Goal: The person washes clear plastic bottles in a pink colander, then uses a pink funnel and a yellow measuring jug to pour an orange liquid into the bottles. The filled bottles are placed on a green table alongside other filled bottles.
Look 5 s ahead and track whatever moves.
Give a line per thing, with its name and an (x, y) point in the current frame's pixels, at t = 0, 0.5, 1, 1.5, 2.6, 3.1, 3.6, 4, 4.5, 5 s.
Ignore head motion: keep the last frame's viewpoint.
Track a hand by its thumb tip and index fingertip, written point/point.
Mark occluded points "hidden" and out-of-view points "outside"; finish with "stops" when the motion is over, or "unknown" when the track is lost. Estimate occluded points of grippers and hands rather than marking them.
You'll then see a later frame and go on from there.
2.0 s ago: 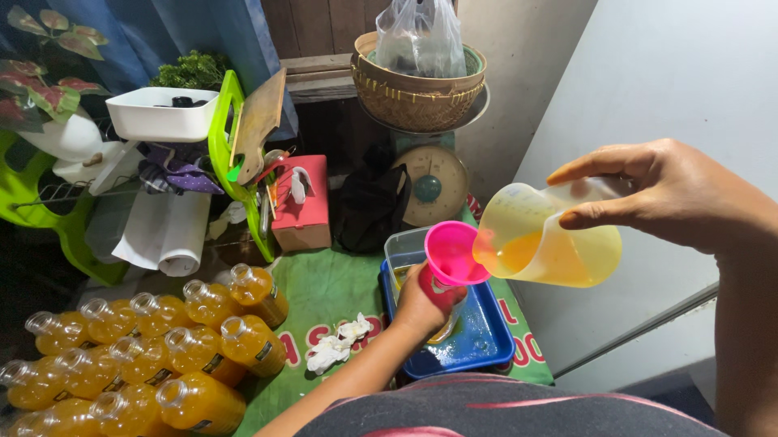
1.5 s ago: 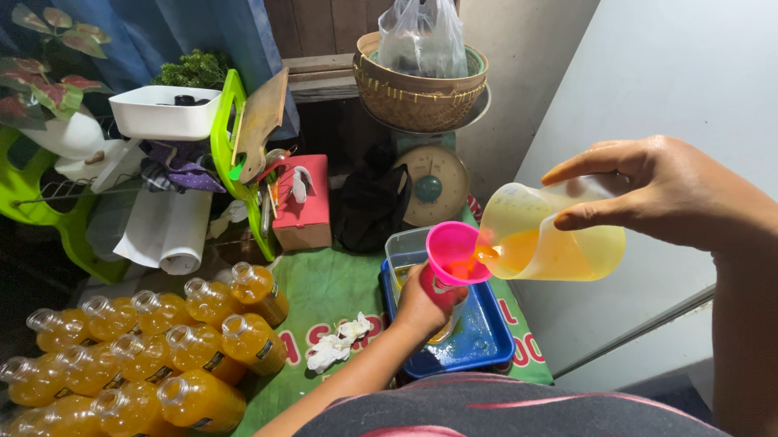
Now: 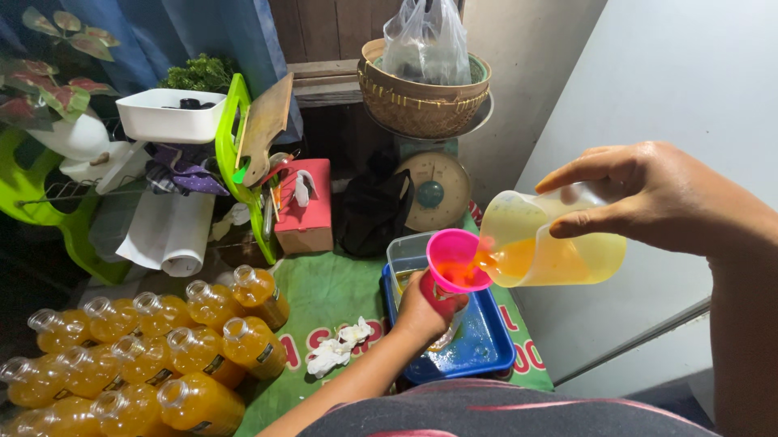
yellow measuring jug: (553, 239) (552, 242) (547, 243) (545, 244) (543, 246) (540, 245) (536, 244) (534, 243) (525, 243) (500, 244)
right hand: (555, 225)/(552, 197) (553, 228)/(549, 197) (552, 228)/(542, 197) (550, 229)/(539, 201) (545, 239)/(531, 204) (545, 241)/(526, 203) (540, 243)/(517, 202) (535, 247)/(515, 203) (522, 251)/(503, 204) (503, 262)/(471, 218)

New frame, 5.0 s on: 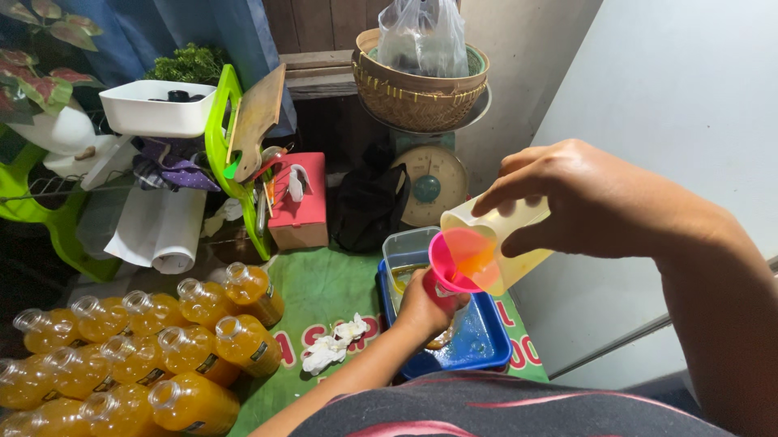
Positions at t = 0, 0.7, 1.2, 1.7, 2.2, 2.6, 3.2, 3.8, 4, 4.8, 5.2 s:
yellow measuring jug: (498, 243) (492, 237) (507, 281) (458, 318) (465, 318) stops
pink funnel: (461, 259) (455, 257) (417, 240) (405, 236) (392, 236) (392, 237) (404, 241) (404, 262) (411, 264) (451, 242) (456, 241)
clear plastic bottle: (445, 328) (438, 327) (417, 311) (407, 310) (399, 308) (397, 310) (411, 314) (407, 329) (413, 332) (438, 324) (443, 321)
clear square plastic container: (407, 257) (407, 257) (407, 257) (407, 257) (407, 257) (437, 273) (468, 228) (523, 191) (528, 185) (544, 142) (543, 128)
left hand: (471, 300)/(453, 271) (463, 298)/(451, 275) (433, 277)/(426, 262) (423, 274)/(417, 259) (412, 274)/(407, 260) (410, 274)/(405, 260) (421, 280)/(415, 265) (420, 291)/(409, 280) (427, 296)/(421, 281) (464, 286)/(459, 269) (468, 285)/(462, 266)
right hand: (501, 258)/(468, 213) (506, 245)/(482, 198) (535, 248)/(540, 266) (496, 325)/(493, 331) (473, 273)/(484, 280) (463, 272)/(466, 282) (512, 248)/(511, 252) (560, 233)/(565, 236) (568, 224)/(576, 227) (589, 202)/(606, 210) (593, 199)/(611, 208)

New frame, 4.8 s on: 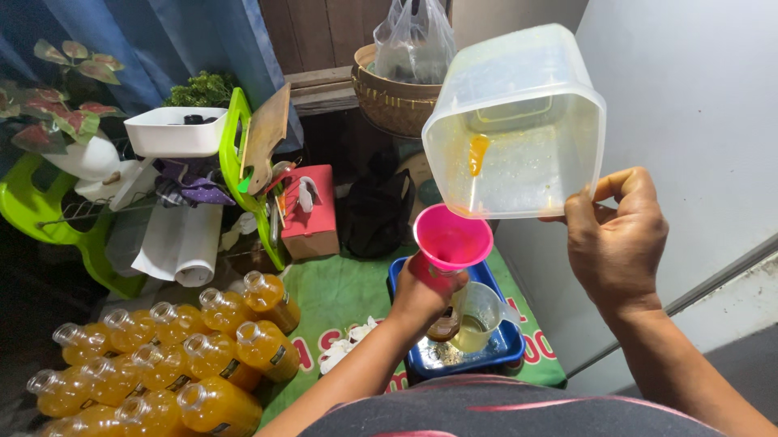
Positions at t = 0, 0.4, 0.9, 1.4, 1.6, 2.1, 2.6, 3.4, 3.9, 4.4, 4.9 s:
yellow measuring jug: (477, 317) (477, 317) (477, 317) (477, 317) (477, 317) (477, 317) (477, 317) (477, 317) (477, 317) (476, 318) (461, 227)
pink funnel: (452, 237) (458, 235) (456, 239) (385, 243) (340, 241) (332, 243) (343, 246) (334, 246) stops
clear plastic bottle: (445, 317) (450, 315) (447, 318) (399, 313) (355, 311) (342, 293) (350, 290) stops
clear square plastic container: (514, 127) (514, 115) (532, 126) (502, 174) (487, 201) (485, 221) (446, 230) (443, 263) stops
left hand: (467, 277)/(461, 261) (471, 277)/(464, 260) (471, 279)/(463, 259) (412, 276)/(407, 264) (368, 271)/(360, 262) (354, 267)/(344, 259) (362, 271)/(349, 258) (372, 335)/(353, 317) (383, 353)/(363, 329) (438, 338)/(423, 330) (411, 271)/(409, 271)
right hand: (574, 187)/(591, 193) (578, 183)/(595, 191) (572, 185)/(583, 183) (545, 217)/(541, 221) (530, 230)/(529, 234) (528, 251)/(526, 253) (487, 241)/(488, 244) (496, 258)/(503, 258) (509, 278)/(515, 277) (502, 314)/(512, 315) (497, 240)/(498, 241)

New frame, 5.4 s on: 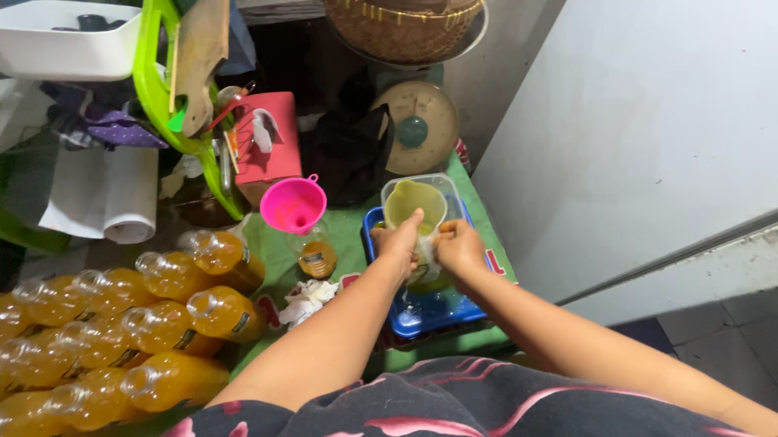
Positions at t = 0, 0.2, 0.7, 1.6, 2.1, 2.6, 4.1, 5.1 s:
yellow measuring jug: (415, 212) (419, 215) (416, 209) (450, 173) (445, 163) (425, 163) (464, 220) (458, 210)
clear square plastic container: (423, 218) (426, 219) (427, 209) (464, 181) (459, 169) (436, 169) (470, 231) (468, 222)
blue plastic tray: (428, 274) (428, 274) (437, 266) (484, 264) (516, 270) (562, 274) (685, 163) (690, 135)
left hand: (423, 213)/(387, 230) (415, 229)/(381, 235) (395, 228)/(381, 225) (415, 184)/(405, 180) (409, 175)/(393, 167) (391, 180)/(383, 179) (438, 220)/(423, 213) (430, 211)/(414, 204)
right hand: (438, 241)/(441, 229) (432, 256)/(432, 245) (485, 288)/(495, 299) (545, 289)/(541, 289) (590, 297)/(587, 295) (644, 294)/(638, 300) outside outside

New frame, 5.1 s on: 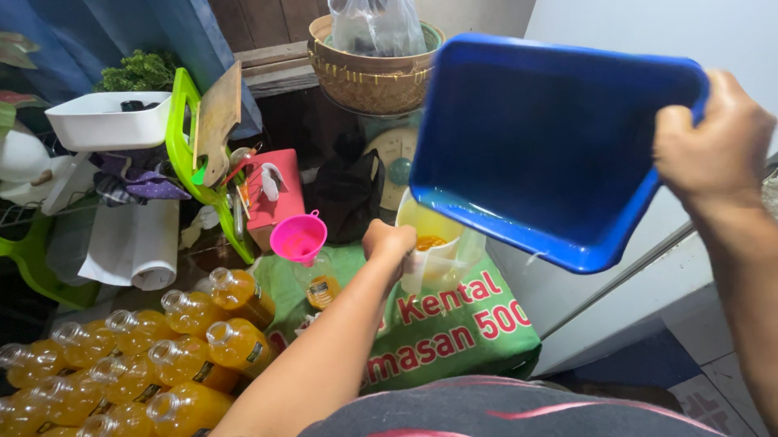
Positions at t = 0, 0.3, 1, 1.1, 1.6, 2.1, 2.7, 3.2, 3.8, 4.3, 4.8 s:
yellow measuring jug: (428, 233) (403, 214) (427, 264) (424, 268) (420, 274) (422, 265) (413, 234) (372, 217) (344, 217) (330, 217) (328, 214)
clear square plastic container: (440, 244) (416, 220) (435, 263) (432, 267) (423, 272) (411, 287) stops
blue plastic tray: (553, 151) (571, 173) (436, 319) (431, 312) stops
left hand: (406, 236)/(393, 232) (381, 225)/(375, 226) (411, 280)/(394, 278) (414, 288)/(395, 287) (414, 290)/(393, 298) (382, 271)/(385, 298) (319, 285)/(308, 289) (272, 246)/(266, 252) (274, 245)/(274, 238) stops
right hand: (686, 110)/(675, 93) (658, 203)/(662, 199) (492, 331)/(493, 340) (501, 319)/(516, 312) (432, 307)/(430, 313) (457, 275)/(451, 280) (446, 206)/(439, 204) (398, 180)/(393, 178) (350, 182)/(352, 177) (332, 185)/(327, 179) (322, 184)/(319, 180)

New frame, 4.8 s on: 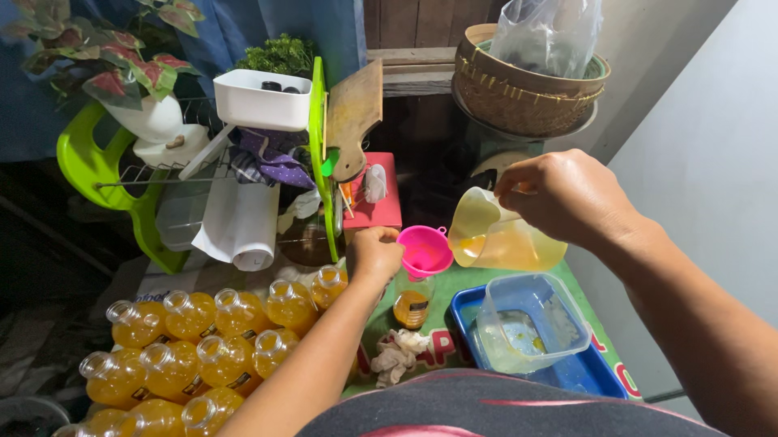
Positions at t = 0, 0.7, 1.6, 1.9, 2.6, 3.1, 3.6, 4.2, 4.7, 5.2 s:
yellow measuring jug: (504, 234) (502, 238) (497, 239) (493, 239) (475, 240) (457, 236) (495, 232) (526, 306) (531, 318) (531, 318)
left hand: (400, 248)/(399, 239) (400, 249)/(399, 241) (399, 250)/(399, 240) (400, 250)/(401, 241) (401, 250)/(401, 241) (401, 249)/(401, 240) (396, 245)/(395, 240) (464, 275)/(467, 272) (493, 345)/(489, 338) (512, 379)/(502, 373)
right hand: (509, 200)/(499, 195) (500, 204)/(494, 200) (497, 208)/(488, 204) (493, 209)/(484, 204) (475, 214)/(465, 213) (461, 223)/(455, 220) (533, 204)/(528, 196) (557, 313)/(559, 321) (590, 336)/(592, 329) (601, 393)/(601, 398)

